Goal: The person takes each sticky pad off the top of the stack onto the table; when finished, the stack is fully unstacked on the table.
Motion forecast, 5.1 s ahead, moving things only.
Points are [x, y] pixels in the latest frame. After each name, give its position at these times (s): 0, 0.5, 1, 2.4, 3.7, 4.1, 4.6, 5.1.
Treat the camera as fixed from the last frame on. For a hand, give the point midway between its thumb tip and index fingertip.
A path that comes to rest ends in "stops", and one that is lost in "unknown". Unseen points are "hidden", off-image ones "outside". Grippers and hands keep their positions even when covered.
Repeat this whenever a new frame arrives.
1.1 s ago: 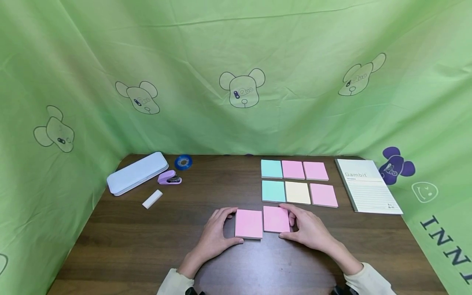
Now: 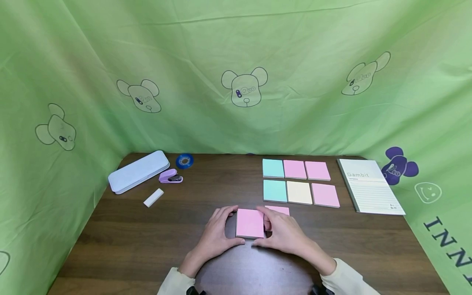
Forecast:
pink sticky pad: [250, 222] [250, 223] [274, 219] [305, 220] stops
pale yellow sticky pad: hidden hidden [249, 223] [249, 223] [249, 223] [249, 223] [250, 220] [254, 193]
right hand: [258, 228] [259, 228] [281, 223] [313, 224] [264, 226] [257, 227] [258, 225] [260, 197]

